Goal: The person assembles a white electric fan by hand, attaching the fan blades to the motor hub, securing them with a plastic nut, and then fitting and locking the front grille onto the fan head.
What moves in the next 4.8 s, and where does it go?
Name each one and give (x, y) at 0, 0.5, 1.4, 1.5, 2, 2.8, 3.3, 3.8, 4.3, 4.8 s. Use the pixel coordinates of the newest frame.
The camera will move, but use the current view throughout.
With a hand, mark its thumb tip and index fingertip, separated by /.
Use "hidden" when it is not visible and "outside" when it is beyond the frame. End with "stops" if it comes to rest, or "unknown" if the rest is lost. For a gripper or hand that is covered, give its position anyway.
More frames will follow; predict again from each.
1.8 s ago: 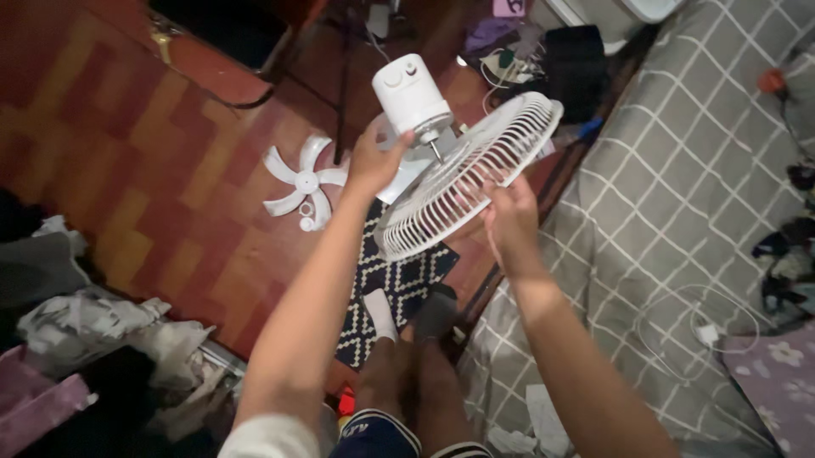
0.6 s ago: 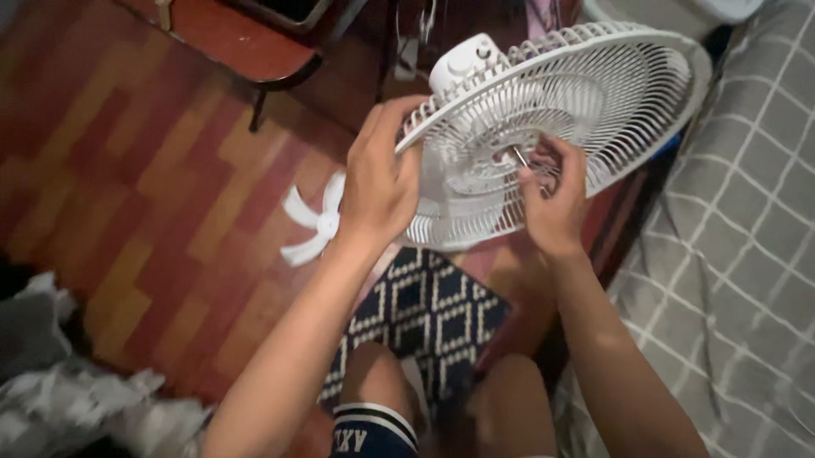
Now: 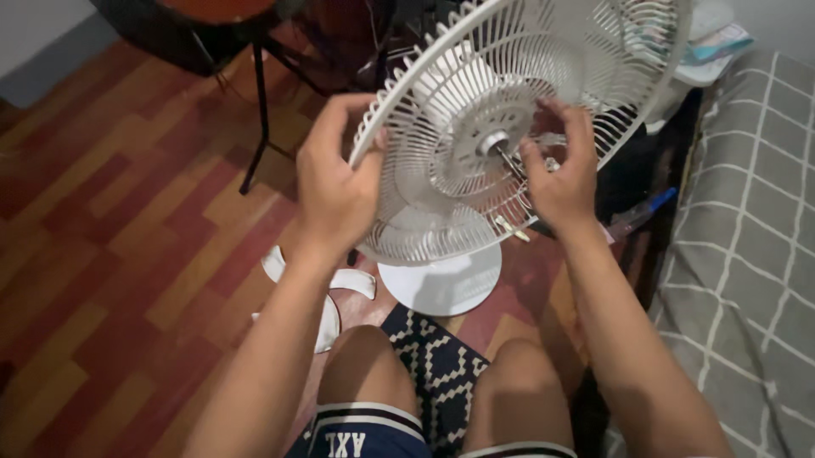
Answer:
white round fan grille: (512, 125) (501, 127) (483, 124) (482, 123) (465, 153) (500, 158) (496, 154) (493, 154) stops
left hand: (378, 133)/(379, 105) (353, 141)/(367, 108) (355, 65)/(367, 42) (356, 64)/(370, 39) (374, 85)/(380, 64) (372, 138)/(373, 117) (363, 138)/(368, 122) (359, 133)/(366, 116) (366, 134)/(367, 117) (367, 147)/(373, 125)
right hand: (525, 143)/(542, 102) (519, 141)/(533, 105) (606, 144)/(653, 106) (611, 132)/(662, 82) (602, 58)/(613, 43) (499, 161)/(528, 141) (468, 168)/(499, 154) (466, 168)/(493, 157) (464, 168)/(493, 152) (464, 166)/(491, 147)

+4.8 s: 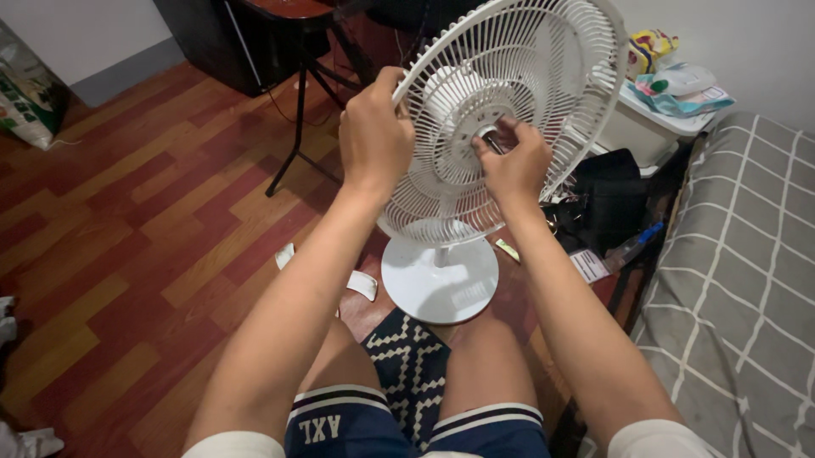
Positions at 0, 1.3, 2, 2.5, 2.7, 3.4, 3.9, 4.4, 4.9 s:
left hand: (394, 100)/(402, 80) (375, 126)/(374, 114) (382, 152)/(378, 145) (398, 167)/(389, 157) (415, 129)/(392, 103) (372, 123)/(379, 102) (366, 129)/(374, 106) (384, 128)/(378, 113) (394, 155)/(380, 128)
right hand: (474, 142)/(500, 125) (480, 153)/(514, 109) (481, 154)/(511, 101) (480, 154)/(504, 100) (480, 153)/(503, 99) (479, 157)/(502, 99) (469, 143)/(498, 106) (474, 138)/(500, 113) (473, 141)/(505, 108)

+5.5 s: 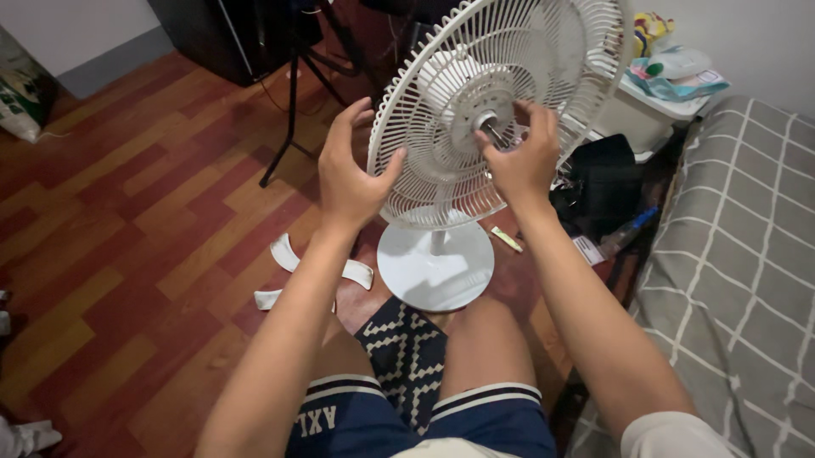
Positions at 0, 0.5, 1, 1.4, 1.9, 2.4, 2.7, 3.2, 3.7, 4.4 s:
white round fan grille: (494, 107) (495, 134) stops
white five-blade fan propeller: (312, 272) (312, 272) (312, 272) (312, 272) (312, 272) (312, 272) (312, 272) (316, 263) (346, 283) (346, 283)
white plastic ring nut: (306, 284) (306, 284) (306, 284) (306, 284) (306, 284) (306, 284) (306, 284) (306, 284) (307, 284) (338, 272)
left hand: (404, 151)/(365, 99) (392, 185)/(361, 132) (313, 264)/(300, 250) (303, 298)/(290, 278) (299, 299)/(286, 279) (297, 298)/(287, 280) (298, 297)/(288, 278) (296, 297)/(288, 277) (294, 299)/(285, 280) (340, 279)/(308, 251)
right hand: (478, 135)/(516, 105) (473, 185)/(507, 166) (378, 305)/(373, 294) (347, 300)/(345, 295) (317, 294)/(307, 275) (334, 277)/(337, 274) (327, 283)/(330, 273) (329, 299)/(322, 290) (320, 306)/(311, 294) (346, 269)/(344, 265)

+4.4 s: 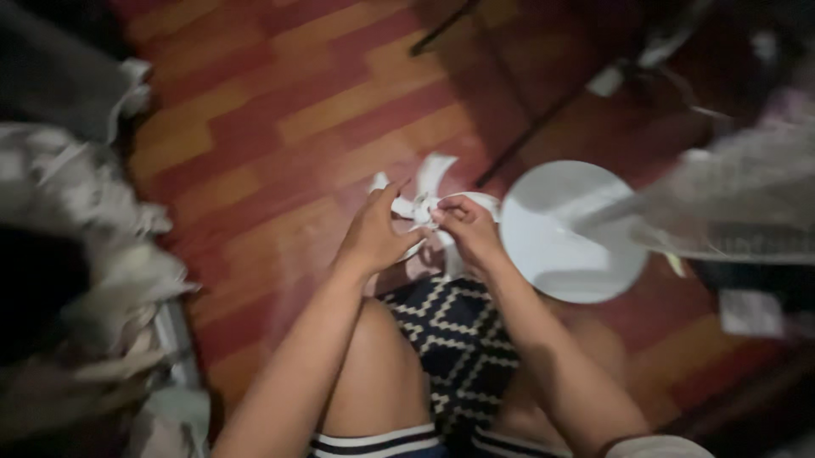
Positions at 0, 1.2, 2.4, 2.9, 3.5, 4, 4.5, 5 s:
white round fan grille: (745, 197) (745, 197) outside outside outside outside outside outside
white plastic ring nut: (427, 212) outside outside outside outside outside outside outside
left hand: (424, 230)/(403, 180) (747, 168)/(751, 40) (681, 68)/(767, 0) (681, 66)/(759, 0) (689, 68)/outside (687, 67)/outside (687, 61)/outside (681, 57)/outside
right hand: (437, 215)/(437, 208) outside (787, 155)/outside (788, 151)/outside (810, 168)/outside (801, 168)/outside (767, 194)/outside (770, 187)/outside

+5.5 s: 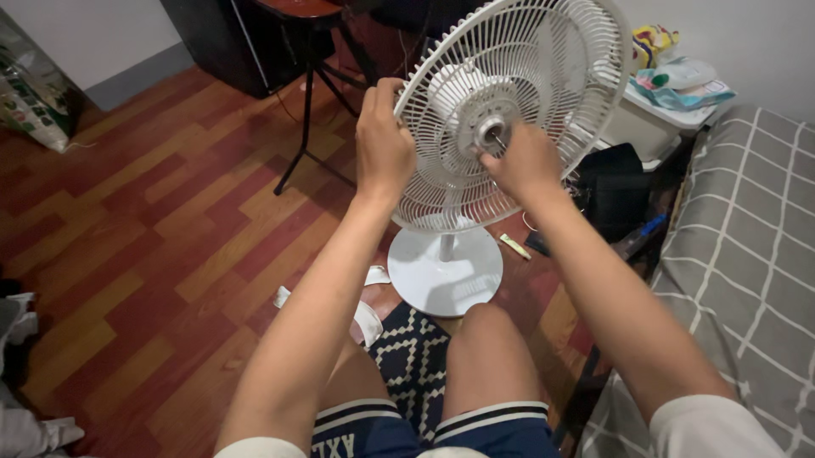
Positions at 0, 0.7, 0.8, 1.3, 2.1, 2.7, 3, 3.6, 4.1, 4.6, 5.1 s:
white round fan grille: (503, 114) (504, 115) (503, 113) (502, 115) (502, 115) (503, 114) (499, 110) (497, 113) (500, 112) (452, 184) (452, 184)
white plastic ring nut: (493, 131) (491, 134) (491, 130) (488, 130) (490, 130) (491, 127) (484, 127) (482, 129) (480, 129) (498, 178) (498, 178)
left hand: (390, 118)/(399, 84) (391, 122)/(402, 86) (390, 119)/(401, 85) (391, 117)/(400, 85) (389, 121)/(400, 87) (389, 119)/(399, 86) (386, 114)/(395, 82) (387, 118)/(395, 89) (390, 119)/(401, 87) (379, 187)/(367, 162) (270, 307)/(259, 289)
right hand: (480, 159)/(508, 130) (479, 150)/(500, 111) (475, 143)/(504, 119) (474, 146)/(506, 137) (478, 142)/(512, 138) (486, 122)/(509, 125) (498, 114)/(494, 144) (471, 143)/(501, 111) (470, 143)/(491, 142) (482, 182)/(499, 171) (341, 315)/(340, 307)

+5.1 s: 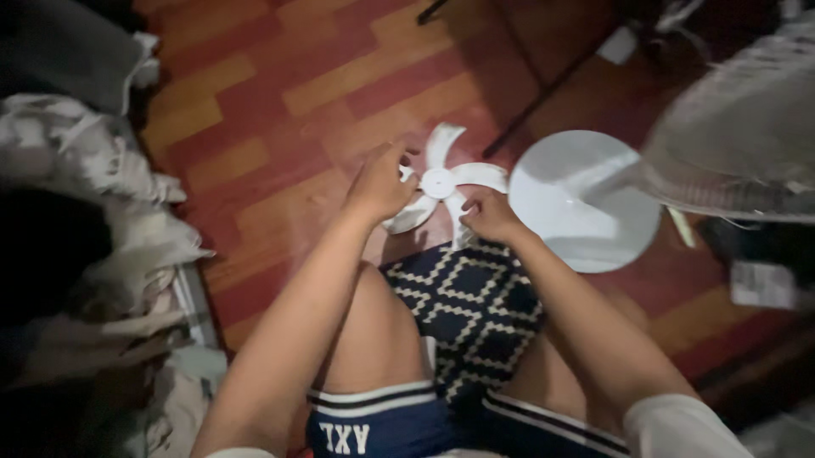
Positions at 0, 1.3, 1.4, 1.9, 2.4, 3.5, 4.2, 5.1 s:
white round fan grille: (751, 134) (751, 134) (751, 134) (751, 134) (751, 134) outside outside (755, 173)
white plastic blade cap: hidden hidden hidden (455, 167) (660, 288) outside outside hidden
left hand: (413, 179)/(411, 155) (400, 172)/(397, 146) (402, 174)/(400, 150) (410, 177)/(406, 152) (616, 214)/(612, 157) (684, 113)/(786, 50) (660, 108)/(763, 44) (563, 242)/(566, 206)
right hand: (465, 218)/(467, 209) (418, 200)/(414, 191) (420, 201)/(416, 191) (467, 168)/(463, 165) (666, 302)/(684, 269) outside outside (640, 342)/(636, 330)

